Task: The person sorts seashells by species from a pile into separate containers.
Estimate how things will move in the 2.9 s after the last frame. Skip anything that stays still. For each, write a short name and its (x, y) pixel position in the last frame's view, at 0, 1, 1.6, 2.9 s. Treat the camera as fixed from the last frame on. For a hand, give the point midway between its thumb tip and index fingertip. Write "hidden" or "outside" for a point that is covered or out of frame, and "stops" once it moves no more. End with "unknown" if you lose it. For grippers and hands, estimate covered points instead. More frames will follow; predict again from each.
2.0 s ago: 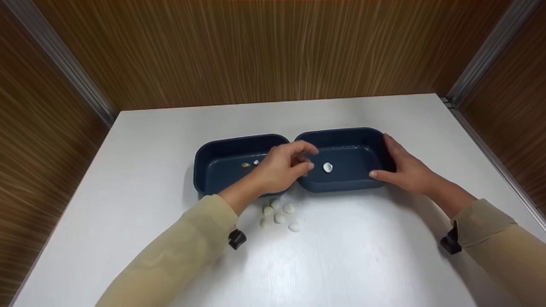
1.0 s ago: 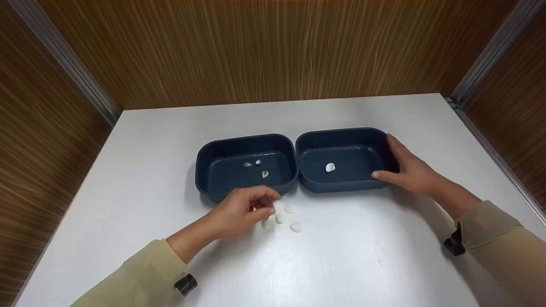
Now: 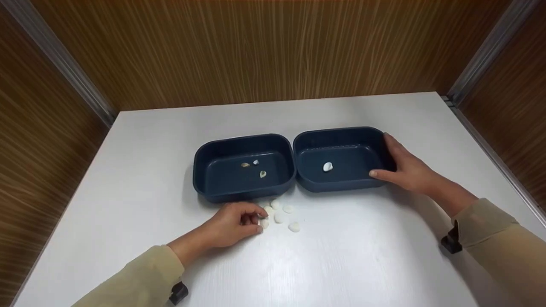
white seashell: (264, 223) (264, 225) (262, 225) (282, 197)
left hand: (268, 222) (269, 225) (267, 226) (287, 197)

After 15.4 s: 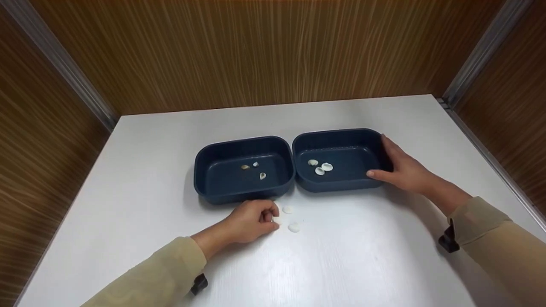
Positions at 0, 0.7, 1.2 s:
white seashell: (277, 219) (277, 222) (281, 202)
left hand: (281, 220) (281, 221) (285, 204)

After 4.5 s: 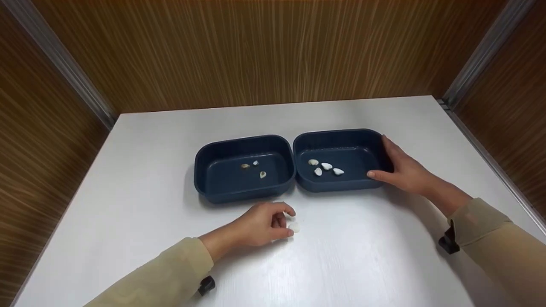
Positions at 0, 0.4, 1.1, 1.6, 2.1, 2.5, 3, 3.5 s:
white seashell: (293, 227) (293, 227) (293, 226) (294, 226) (294, 229) (293, 228) (304, 198) hidden
left hand: (297, 223) (298, 225) (298, 225) (297, 226) (297, 228) (298, 227) (311, 197) unknown

